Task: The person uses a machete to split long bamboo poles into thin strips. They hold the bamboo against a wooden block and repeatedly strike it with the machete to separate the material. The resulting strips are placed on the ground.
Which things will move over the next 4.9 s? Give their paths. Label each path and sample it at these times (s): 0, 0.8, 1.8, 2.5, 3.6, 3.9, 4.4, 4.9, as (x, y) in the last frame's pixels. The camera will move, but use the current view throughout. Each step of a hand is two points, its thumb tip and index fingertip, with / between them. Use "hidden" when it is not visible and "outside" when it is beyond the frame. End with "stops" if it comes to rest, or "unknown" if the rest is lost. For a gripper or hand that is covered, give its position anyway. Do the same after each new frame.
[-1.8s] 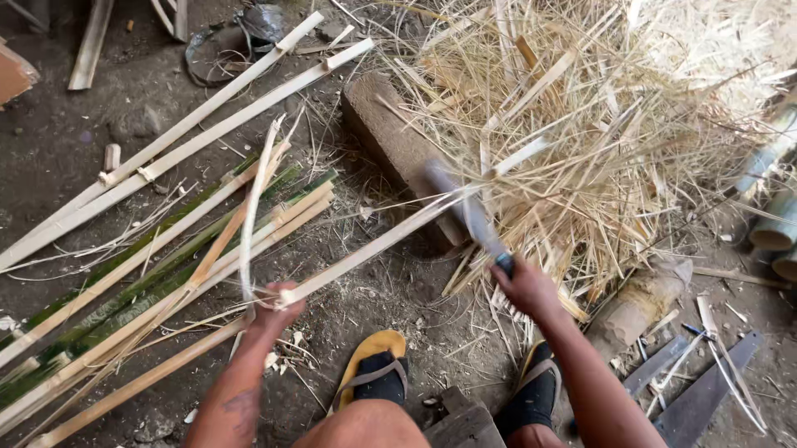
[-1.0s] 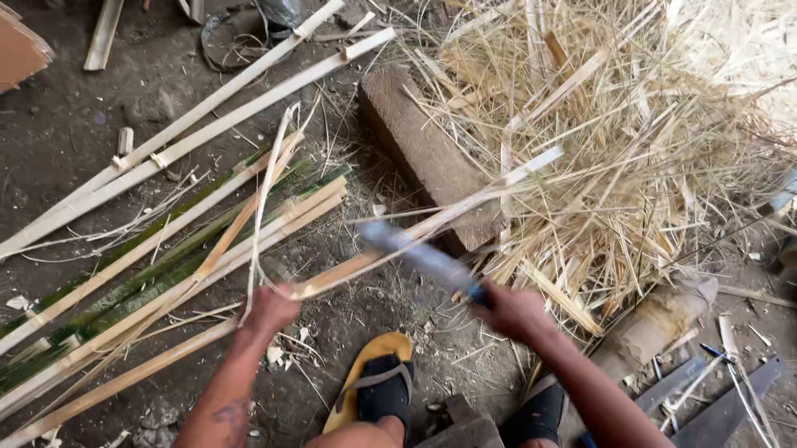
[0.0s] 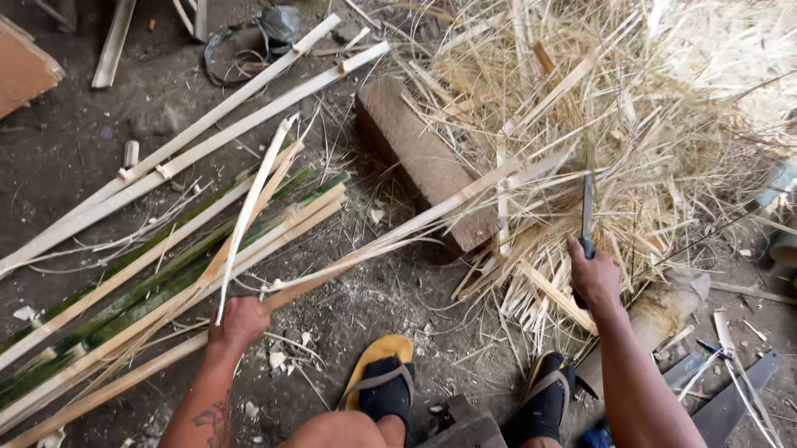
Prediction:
machete with dark handle: (587, 224) (559, 258) (459, 255) (512, 252) (539, 253) (544, 256) (573, 232) (494, 264)
long bamboo strip with green back: (286, 294) (286, 277) (259, 298) (259, 298) (307, 240) (322, 219) stops
pale bent bamboo offcut: (245, 218) (228, 207) (349, 331) (349, 331) (344, 234) (363, 269) (411, 231) (470, 233)
left hand: (262, 309)/(255, 315) (210, 247)/(210, 250) (255, 269)/(245, 246) (388, 299)/(374, 265) (331, 239)/(327, 237) (358, 281)/(349, 269) (400, 238)/(392, 238) (441, 237)/(439, 231)
right hand: (565, 249)/(580, 275) (549, 281)/(535, 295) (453, 316)/(459, 315) (483, 309)/(489, 306) (498, 307)/(512, 299) (503, 304)/(515, 297) (513, 297)/(528, 292) (486, 316)/(495, 316)

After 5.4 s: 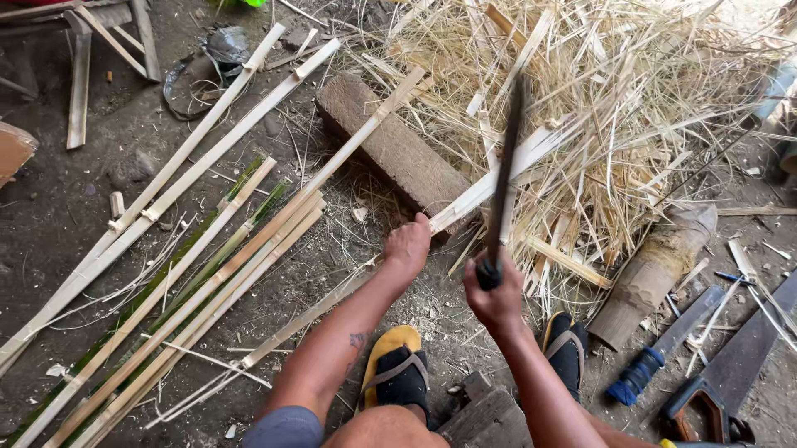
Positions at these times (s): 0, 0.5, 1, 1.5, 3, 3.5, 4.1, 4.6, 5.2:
machete with dark handle: (502, 193) (466, 248) (516, 221) (468, 238) (548, 258) (481, 244) (478, 238) (482, 239) (445, 218)
long bamboo strip with green back: (254, 241) (254, 241) (254, 241) (254, 241) (255, 262) (360, 212) (341, 223) (335, 236) (391, 205)
pale bent bamboo offcut: (438, 221) (446, 187) (431, 241) (422, 235) (530, 155) stops
left hand: (416, 230)/(414, 231) (526, 132)/(487, 77) (409, 271)/(407, 269) (428, 249)/(422, 260) (255, 274)/(251, 260) (401, 220)/(394, 186) (321, 243)/(319, 247) (289, 298)/(273, 272) (326, 281)/(295, 238)
right hand: (464, 267)/(475, 267) (447, 300)/(453, 310) (474, 272)/(496, 268) (460, 285)/(472, 281) (511, 292)/(524, 290) (450, 290)/(463, 287) (475, 298)/(486, 291) (464, 292)/(476, 288) (457, 287)/(481, 265)

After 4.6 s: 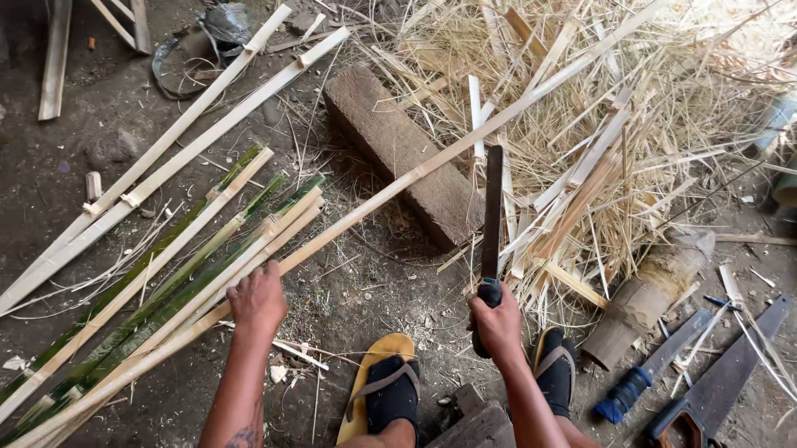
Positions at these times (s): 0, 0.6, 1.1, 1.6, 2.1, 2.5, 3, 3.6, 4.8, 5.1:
machete with dark handle: (491, 243) (455, 219) (385, 288) (467, 191) (413, 232) (425, 245) (512, 190) (402, 246) (632, 118) (403, 247)
long bamboo strip with green back: (336, 230) (398, 203) (413, 214) (425, 187) (432, 182) (432, 189) (464, 167) (458, 160) (435, 192) (462, 160)
left hand: (286, 294)/(270, 265) (327, 278)/(295, 231) (332, 283)/(327, 298) (304, 295)/(299, 307) (325, 281)/(315, 300) (312, 293)/(307, 306) (342, 262)/(333, 263) (327, 271)/(324, 280) (254, 326)/(244, 340) (281, 281)/(272, 295)
right hand: (470, 296)/(482, 293) (463, 292)/(489, 270) (429, 319)/(448, 294) (495, 245)/(514, 244) (453, 274)/(466, 258) (470, 280)/(477, 266) (562, 226)/(590, 218) (457, 282)/(468, 271) (622, 153)/(637, 181) (459, 283)/(475, 267)

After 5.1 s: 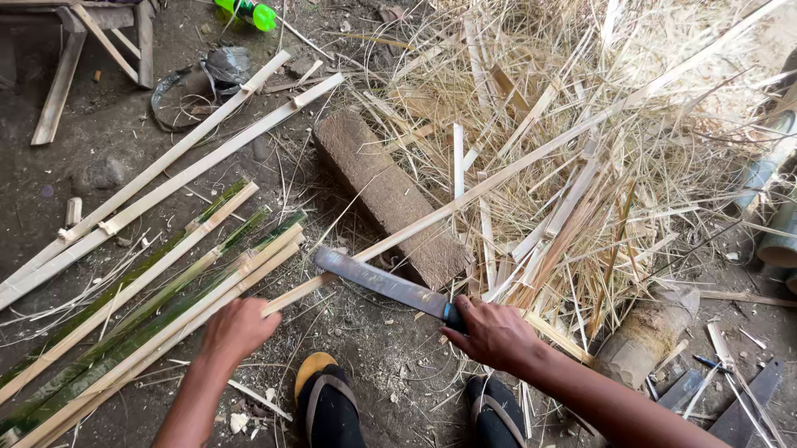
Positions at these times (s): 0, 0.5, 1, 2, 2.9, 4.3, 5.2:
machete with dark handle: (392, 289) (512, 197) (523, 187) (484, 224) (433, 245) (399, 281) (489, 208)
long bamboo strip with green back: (455, 205) (463, 202) (426, 221) (420, 221) (419, 222) (418, 223) (432, 210)
left hand: (268, 316)/(258, 330) (375, 259)/(366, 268) (288, 300)/(294, 311) (277, 293)/(279, 293) (304, 283)/(300, 299) (276, 308)/(271, 323) (303, 287)/(293, 296)
right hand: (446, 328)/(463, 312) (519, 240)/(540, 248) (541, 223)/(563, 232) (524, 256)/(547, 257) (458, 292)/(479, 297) (450, 311)/(466, 300) (518, 258)/(536, 255)

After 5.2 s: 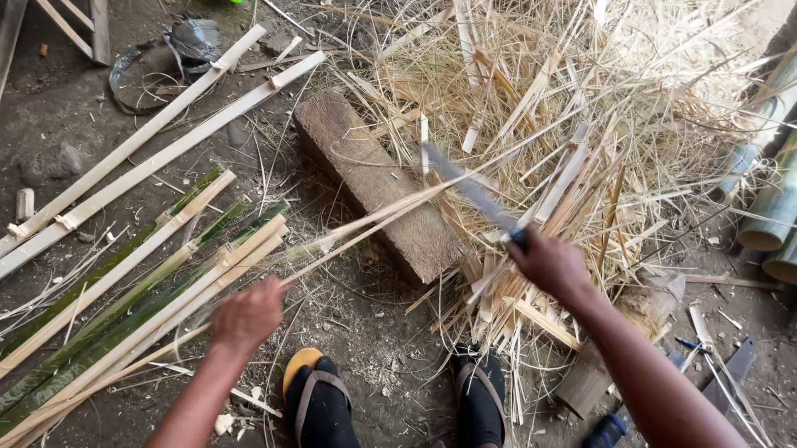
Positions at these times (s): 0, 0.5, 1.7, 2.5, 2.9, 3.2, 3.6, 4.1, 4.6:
machete with dark handle: (477, 199) (404, 258) (528, 179) (435, 234) (390, 271) (491, 204) (519, 190) (403, 243) (522, 173)
long bamboo strip with green back: (417, 202) (440, 202) (420, 211) (396, 222) (398, 224) (402, 229) (398, 229) (394, 222) (392, 225)
left hand: (282, 284)/(272, 293) (357, 250)/(350, 254) (267, 306)/(265, 320) (325, 270)/(313, 279) (320, 278)/(316, 288) (285, 305)/(279, 321) (264, 311)/(260, 329) (307, 274)/(304, 292) (262, 309)/(251, 328)
right hand: (506, 251)/(524, 248) (445, 302)/(463, 288) (523, 219)/(543, 235) (458, 290)/(481, 292) (433, 315)/(460, 307) (499, 251)/(519, 266) (529, 234)/(551, 251) (436, 300)/(462, 296) (524, 223)/(540, 248)

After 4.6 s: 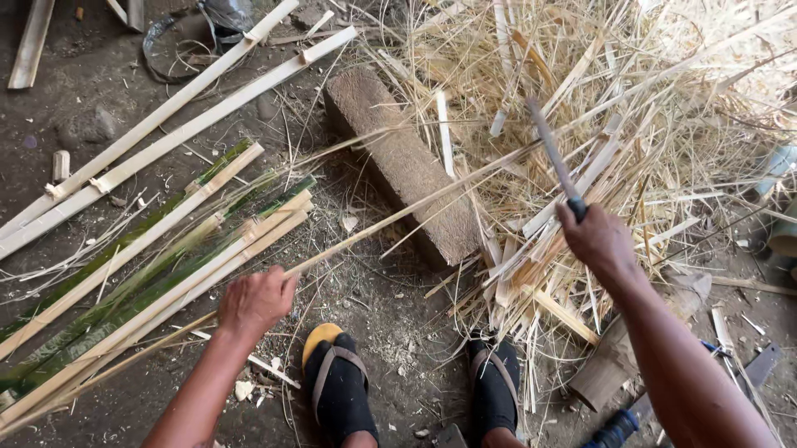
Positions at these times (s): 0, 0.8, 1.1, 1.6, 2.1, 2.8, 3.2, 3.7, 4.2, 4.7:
machete with dark handle: (557, 162) (502, 192) (542, 177) (492, 193) (554, 172) (506, 189) (575, 166) (506, 194) (462, 216) (455, 214)
long bamboo strip with green back: (417, 207) (434, 198) (433, 203) (434, 202) (429, 208) (431, 201) (422, 207) (427, 204) (414, 205) (414, 205)
left hand: (285, 279)/(274, 297) (405, 216)/(401, 227) (327, 256)/(326, 269) (329, 261)/(322, 273) (307, 263)/(296, 274) (318, 271)/(308, 284) (292, 283)/(277, 302) (306, 279)/(284, 298) (331, 278)/(295, 295) (336, 290)/(294, 297)
right hand: (553, 213)/(567, 240) (517, 250)/(535, 263) (561, 227)/(578, 246) (520, 247)/(540, 258) (561, 220)/(579, 236) (524, 247)/(543, 256) (565, 221)/(583, 241) (528, 247)/(549, 257) (498, 270)/(517, 274) (488, 267)/(510, 267)

